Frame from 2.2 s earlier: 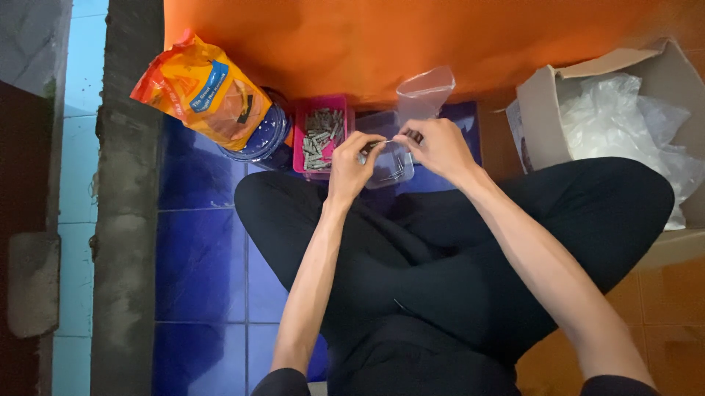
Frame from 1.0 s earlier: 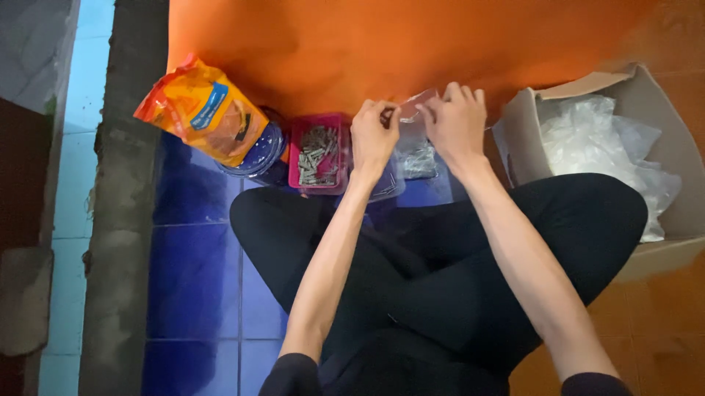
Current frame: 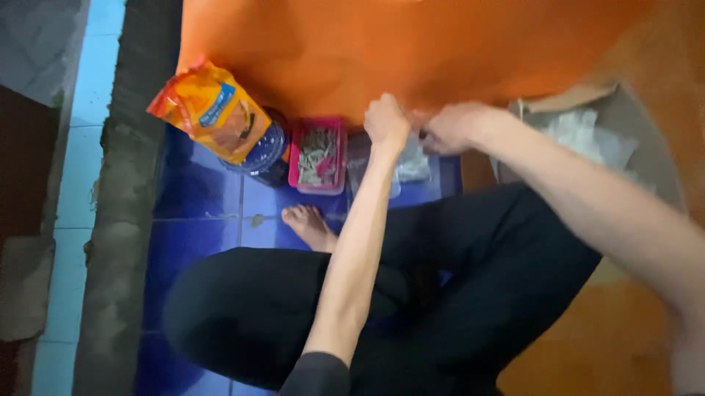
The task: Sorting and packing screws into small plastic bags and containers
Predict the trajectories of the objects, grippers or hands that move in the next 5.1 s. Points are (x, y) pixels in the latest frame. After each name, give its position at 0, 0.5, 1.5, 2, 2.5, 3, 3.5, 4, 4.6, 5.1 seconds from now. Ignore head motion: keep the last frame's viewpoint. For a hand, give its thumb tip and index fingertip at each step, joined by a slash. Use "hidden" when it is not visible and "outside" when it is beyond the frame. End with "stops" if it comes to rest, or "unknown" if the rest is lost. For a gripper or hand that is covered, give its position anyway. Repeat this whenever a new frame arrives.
cardboard box of plastic bags: (595, 154) (595, 154) (595, 154) (595, 154) (595, 154) (593, 170) (582, 161) (555, 168) (561, 174) (555, 175)
left hand: (405, 110)/(392, 110) (412, 118)/(397, 113) (390, 116)/(387, 116) (389, 116)/(385, 118) (388, 120)/(387, 121) (392, 114)/(390, 117) (393, 118)/(391, 121) (396, 115)/(395, 117) (396, 119)/(392, 120) (393, 125)/(392, 123)
right hand: (418, 148)/(434, 141) (425, 155)/(420, 137) (427, 139)/(423, 135) (432, 145)/(427, 137) (455, 140)/(441, 128) (522, 166)/(529, 155) (511, 159)/(525, 164) (496, 147)/(501, 155) (488, 148)/(496, 153) (537, 159)/(545, 143)

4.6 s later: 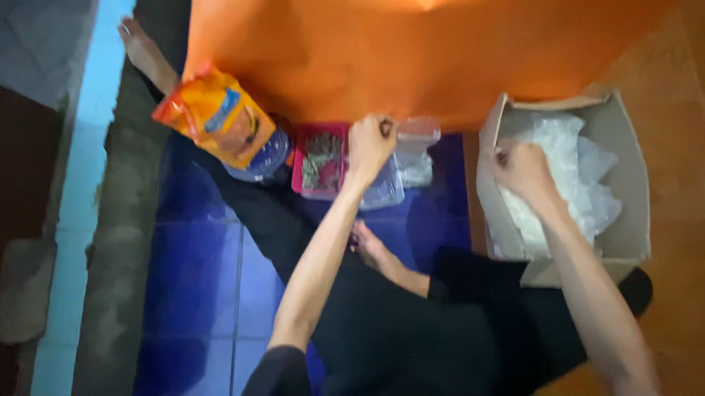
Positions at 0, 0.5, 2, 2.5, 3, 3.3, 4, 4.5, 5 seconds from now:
cardboard box of plastic bags: (564, 185) (548, 181) stops
grey wall plugs: hidden hidden hidden hidden (321, 175) (333, 190) (357, 194) (354, 191) (341, 189)
metal screw: hidden hidden hidden hidden hidden hidden (370, 189) (368, 187) (354, 182)
left hand: (397, 130)/(394, 130) (395, 136)/(394, 133) (322, 177)/(320, 166) (333, 184)/(325, 176) (334, 173)/(325, 176) (345, 186)/(341, 187) (367, 194)/(365, 183) (363, 194)/(363, 183) (349, 191)/(349, 181)
right hand: (491, 158)/(498, 163) (540, 169)/(547, 153) (382, 197)/(379, 198) (385, 196)/(384, 201) (386, 199)/(378, 194) (378, 196)/(375, 192) (369, 191)/(367, 181) (368, 193)/(369, 183) (355, 186)/(355, 177)

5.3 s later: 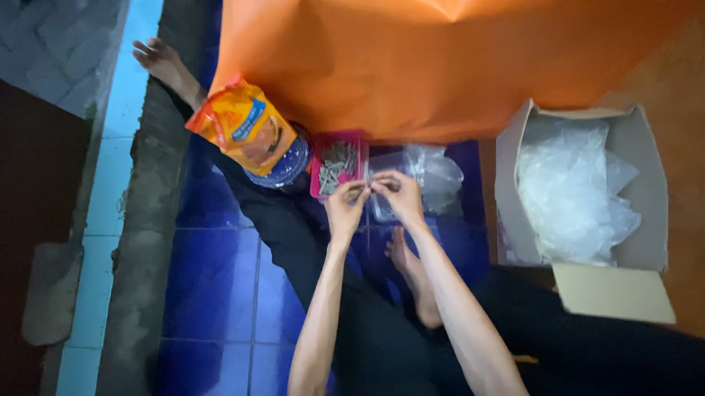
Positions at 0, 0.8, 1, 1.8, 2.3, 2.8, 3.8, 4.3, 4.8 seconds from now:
grey wall plugs: (358, 189) (358, 173) (359, 166) (372, 161) (410, 148) (429, 159) (416, 162) hidden hidden
metal screw: (371, 183) (371, 166) (372, 160) (387, 156) (427, 144) hidden hidden hidden hidden
left hand: (369, 190)/(366, 181) (367, 177)/(367, 168) (369, 166)/(369, 160) (382, 160)/(383, 152) (421, 152)/(422, 142) (438, 162)/(431, 158) (425, 164)/(427, 158) (386, 161)/(392, 156) (349, 169)/(345, 161)
right hand: (373, 184)/(373, 176) (373, 166)/(375, 157) (375, 160)/(376, 153) (388, 151)/(389, 160) (428, 153)/(428, 143) (459, 167)/(457, 164) (442, 162)/(443, 154) (394, 193)/(393, 192) (394, 201)/(390, 202)

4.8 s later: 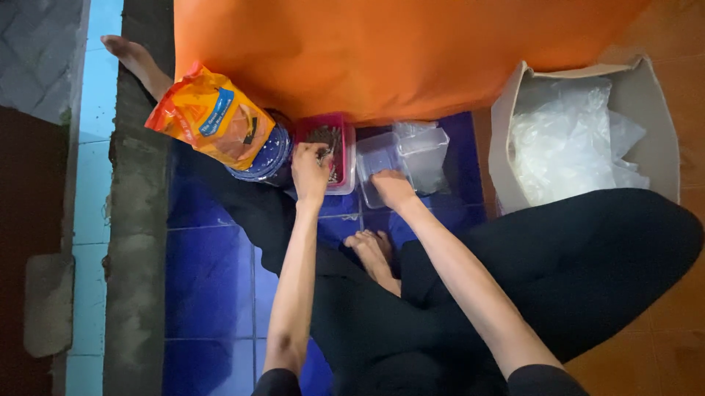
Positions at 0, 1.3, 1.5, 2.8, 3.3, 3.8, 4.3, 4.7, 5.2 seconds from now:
left hand: (330, 156)/(325, 148) (331, 164)/(332, 158) (328, 172)/(328, 166) (333, 175)/(330, 170) (333, 179)/(335, 168) (333, 176)/(338, 166) (334, 176)/(342, 160) (337, 181)/(342, 156) (340, 152)/(339, 145)
right hand: (383, 185)/(380, 186) (376, 182)/(369, 177) (382, 186)/(372, 181) (379, 191)/(369, 187) (376, 190)/(369, 187) (377, 192)/(371, 188) (381, 194)/(369, 186) (380, 188)/(369, 182) (356, 152)/(352, 154)

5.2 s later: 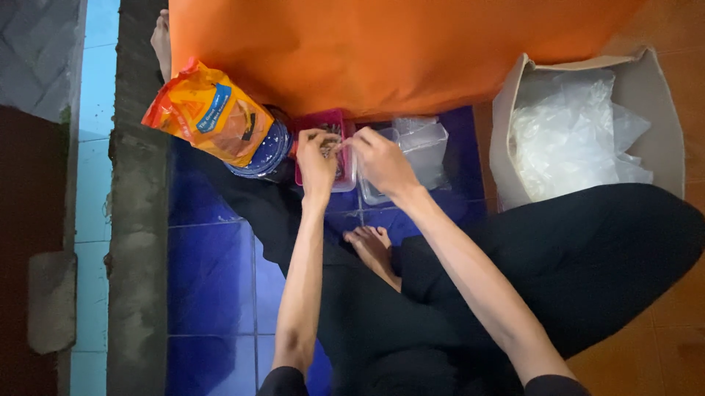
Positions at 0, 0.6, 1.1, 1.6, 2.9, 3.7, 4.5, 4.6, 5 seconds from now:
grey wall plug: (333, 147) (358, 140) (357, 140) (348, 150) (386, 144) hidden hidden hidden hidden
metal screw: (346, 143) (370, 135) (367, 136) (359, 145) hidden hidden hidden hidden hidden
left hand: (339, 147)/(337, 140) (364, 143)/(367, 135) (363, 142)/(364, 135) (355, 151)/(357, 143) (399, 146)/(391, 138) (381, 177)/(386, 178) (372, 173)/(375, 158) (365, 169)/(370, 155) (363, 161)/(364, 156)
right hand: (355, 147)/(350, 149) (377, 133)/(373, 134) (373, 134)/(370, 136) (368, 145)/(362, 145) (415, 133)/(413, 121) (410, 138)/(407, 134) (372, 160)/(369, 155) (373, 160)/(368, 151) (369, 163)/(370, 159)

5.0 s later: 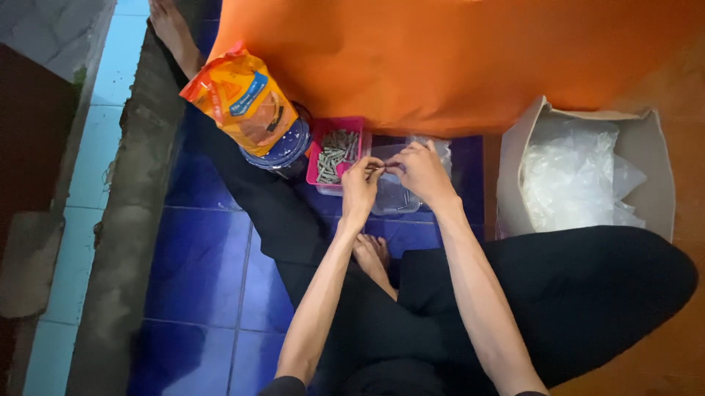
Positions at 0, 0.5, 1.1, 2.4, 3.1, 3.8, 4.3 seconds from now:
grey wall plug: hidden hidden hidden hidden (352, 167) (340, 157) (353, 157)
left hand: (382, 169)/(384, 164) (349, 167)/(340, 160) (357, 178)/(354, 174) (361, 177)/(359, 169) (359, 172)/(357, 168) (351, 157)/(347, 152) (359, 153)/(353, 150)

